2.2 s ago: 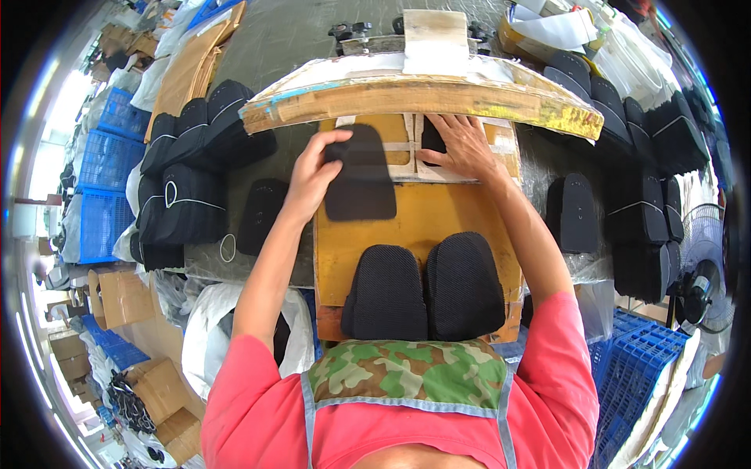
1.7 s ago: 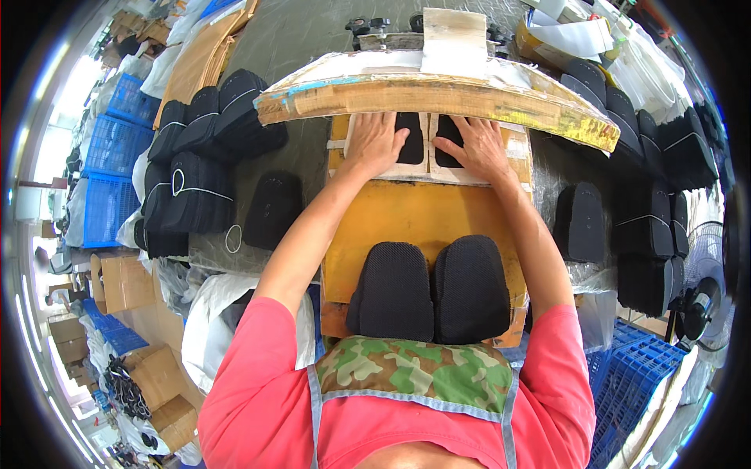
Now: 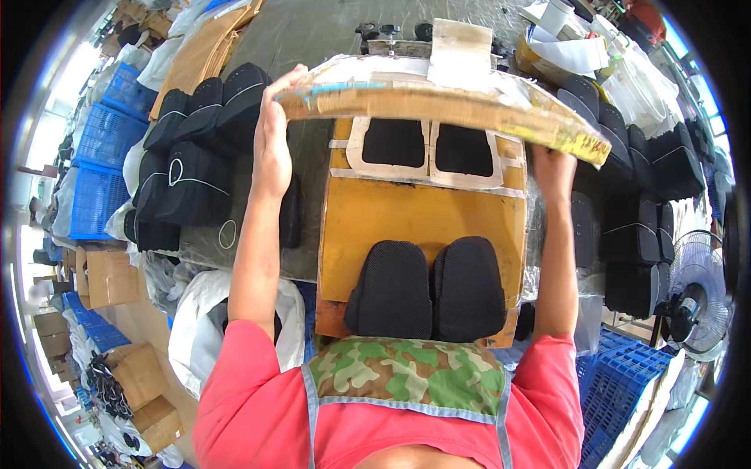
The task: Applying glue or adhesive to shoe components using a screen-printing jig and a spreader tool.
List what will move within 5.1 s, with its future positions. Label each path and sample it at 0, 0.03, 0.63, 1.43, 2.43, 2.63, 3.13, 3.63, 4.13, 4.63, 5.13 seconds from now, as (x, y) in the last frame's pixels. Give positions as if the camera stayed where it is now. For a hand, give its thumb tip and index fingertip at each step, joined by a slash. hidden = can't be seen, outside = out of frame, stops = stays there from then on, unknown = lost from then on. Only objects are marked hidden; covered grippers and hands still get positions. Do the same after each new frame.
wooden screen-printing frame: (437, 91) (449, 92) (438, 130) (429, 129) (426, 100) (436, 71) (448, 87) stops
flat squeegee spreader: (460, 52) (460, 52) (463, 97) (404, 89) (450, 45) stops
black fabric shoe piece: (393, 141) (393, 141) (393, 141) (393, 141) (393, 141) (393, 141) (402, 140) (405, 133) (388, 129) (241, 194) (280, 198)
black fabric shoe piece: (464, 150) (464, 150) (464, 150) (464, 150) (464, 150) (464, 150) (468, 151) (474, 146) (577, 231) stops
left hand: (275, 94)/(307, 68) (278, 99)/(312, 74) (345, 182)/(348, 178) (347, 184)/(349, 181) (315, 121)/(322, 109) (284, 82)/(303, 63) (380, 128)/(380, 111) (382, 123)/(384, 116) (361, 118)/(362, 107) (221, 202)/(220, 191) (255, 203)/(258, 193)
right hand: (540, 137)/(543, 124) (559, 139)/(561, 123) (473, 101)/(469, 92) (419, 101)/(421, 92) (572, 135)/(558, 106) (511, 189)/(503, 180) (480, 137)/(491, 129) (495, 136)/(496, 130) (594, 232)/(601, 217) (584, 224)/(604, 212) (535, 245)/(556, 210)

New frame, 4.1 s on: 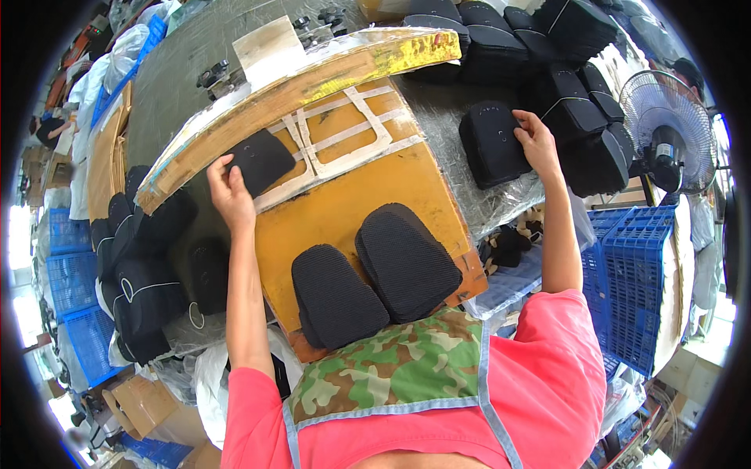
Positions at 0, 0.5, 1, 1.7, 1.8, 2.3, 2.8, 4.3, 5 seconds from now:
black fabric shoe piece: (258, 162) (175, 291) (208, 276) stops
black fabric shoe piece: (337, 294) (337, 294) (337, 294) (337, 294) (337, 294) (337, 294) (338, 292) (273, 163) (279, 160)
black fabric shoe piece: (407, 260) (407, 260) (407, 260) (406, 255) (403, 257) (410, 234) (341, 131) (332, 133) (336, 134)
left hand: (234, 166)/(230, 156) (172, 302)/(166, 293) (200, 286)/(197, 276) (227, 242)/(213, 226) (225, 242)/(213, 230) (225, 242)/(215, 231) (318, 291)/(309, 258) (252, 145)/(246, 133) (286, 148)/(274, 128)
right hand: (517, 131)/(516, 113) (501, 130)/(516, 106) (451, 181)/(453, 136) (410, 230)/(396, 201) (412, 227)/(400, 210) (410, 172)/(406, 164) (328, 89)/(323, 72) (316, 160)/(316, 98) (329, 123)/(329, 104)

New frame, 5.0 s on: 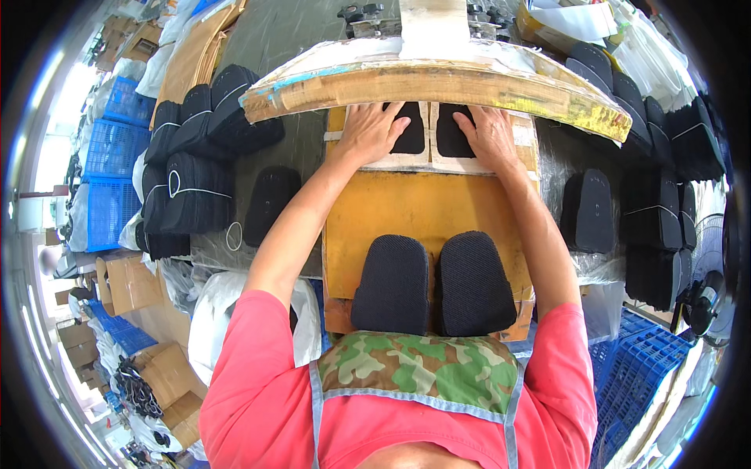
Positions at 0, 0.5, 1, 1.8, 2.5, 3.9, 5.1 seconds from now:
wooden screen-printing frame: (437, 73) (437, 73) (437, 73) (428, 116) (415, 113) (437, 64) (436, 68)
flat squeegee spreader: (434, 26) (434, 26) (434, 26) (428, 79) (412, 128) (434, 23) (434, 23)
black fabric shoe piece: (397, 128) (398, 126) (395, 124) (395, 124) (395, 124) (395, 124) (270, 174)
black fabric shoe piece: (460, 131) (460, 129) (467, 124) hidden hidden (476, 132) (586, 201)
left hand: (406, 120)/(402, 94) (408, 122)/(399, 95) (224, 98)/(244, 64) (336, 185)/(342, 177) (331, 189)/(339, 180) (242, 99)/(263, 70) (247, 181)/(244, 168)
right hand: (457, 117)/(464, 99) (455, 122)/(465, 96) (483, 109)/(485, 97) (455, 77)/(450, 72) (437, 137)/(440, 130) (499, 121)/(500, 113) (610, 201)/(616, 184)

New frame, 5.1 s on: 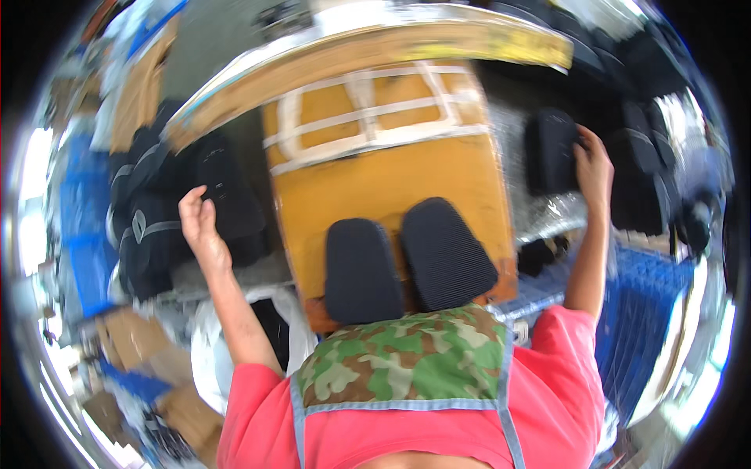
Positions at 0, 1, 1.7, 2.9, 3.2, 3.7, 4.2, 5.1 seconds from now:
wooden screen-printing frame: (364, 45) (364, 45) (364, 45) (364, 45) (364, 45) (364, 45) (364, 45) (308, 45)
black fabric shoe piece: (225, 188) (234, 217) stops
black fabric shoe piece: (361, 270) (361, 270) (361, 270) (334, 219) (325, 124) (338, 113) (338, 113) (319, 113)
black fabric shoe piece: (447, 253) (452, 247) (432, 124) (401, 100) (400, 101) (403, 101) (403, 101) (409, 98)
left hand: (207, 200)/(202, 187) (281, 223)/(272, 192) (360, 261)/(349, 217) (316, 210)/(316, 185) (308, 94)/(304, 80) (348, 94)/(331, 80) (368, 107)/(353, 77) (161, 125)/(188, 77)
right hand: (580, 144)/(583, 127) (460, 229)/(454, 189) (451, 88)/(454, 82) (383, 117)/(396, 68) (388, 98)/(400, 62) (393, 96)/(407, 66) (396, 94)/(408, 63) (496, 72)/(496, 59)

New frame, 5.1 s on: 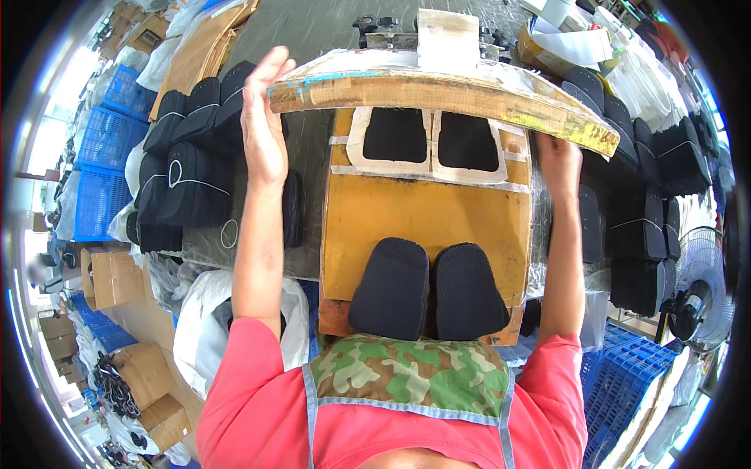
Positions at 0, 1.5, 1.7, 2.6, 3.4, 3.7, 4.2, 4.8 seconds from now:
wooden screen-printing frame: (441, 80) (432, 131) (422, 127) (446, 84) stops
flat squeegee spreader: (448, 40) (474, 83) (456, 106) (453, 42) stops
black fabric shoe piece: (394, 134) (394, 134) (394, 134) (394, 134) (394, 133) (369, 140) (243, 214) (272, 210)
black fabric shoe piece: (468, 142) (468, 142) (468, 142) (468, 142) (596, 208) (578, 225) (580, 220) (581, 220)
left hand: (242, 88)/(276, 54) (345, 188)/(343, 180) (338, 186)/(337, 178) (261, 99)/(276, 72) (363, 124)/(360, 115) (331, 133)/(330, 124) (225, 216)/(226, 211) (256, 211)/(259, 192)
right hand: (540, 135)/(542, 124) (492, 90)/(480, 76) (483, 116)/(476, 107) (502, 172)/(496, 168) (610, 211)/(618, 192) (597, 227)/(601, 210) (570, 237)/(601, 211) (465, 280)/(464, 238)

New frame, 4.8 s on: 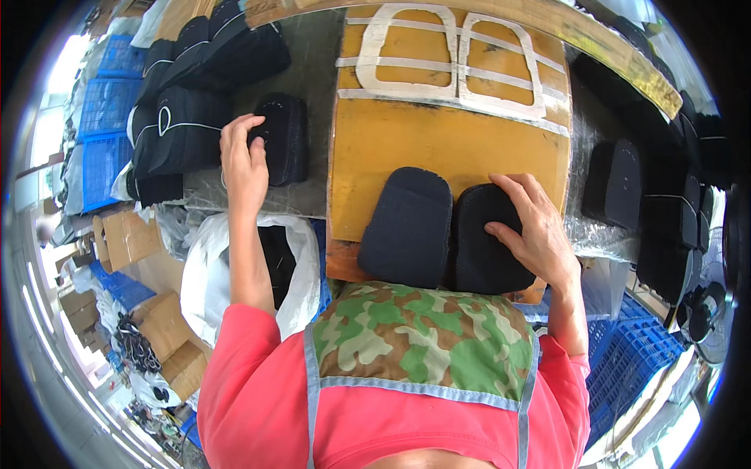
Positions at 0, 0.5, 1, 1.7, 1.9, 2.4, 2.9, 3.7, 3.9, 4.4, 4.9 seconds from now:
black fabric shoe piece: (407, 226) (407, 226) (407, 226) (407, 226) (417, 228) (416, 227) (391, 188) (426, 60) (424, 62) (418, 61) (426, 60)
black fabric shoe piece: (490, 238) (498, 243) (502, 225) (510, 87) (516, 83) (498, 77) stops
left hand: (258, 141)/(261, 120) (428, 217)/(440, 182) (432, 198)/(437, 170) (413, 217)/(424, 184) (413, 217)/(432, 186) (402, 222)/(412, 194) (360, 188)/(363, 149) (433, 53)/(417, 20) (428, 50)/(416, 19) (461, 54)/(449, 26) (443, 49)/(436, 25)
right hand: (496, 226)/(500, 177) (511, 223)/(516, 187) (522, 205)/(521, 192) (515, 56)/(520, 38) (521, 45)/(525, 31) (481, 58)/(495, 34) (464, 74)/(485, 32) (468, 63)/(492, 37) (469, 63)/(494, 37) (475, 61)/(495, 40) (479, 70)/(500, 38)

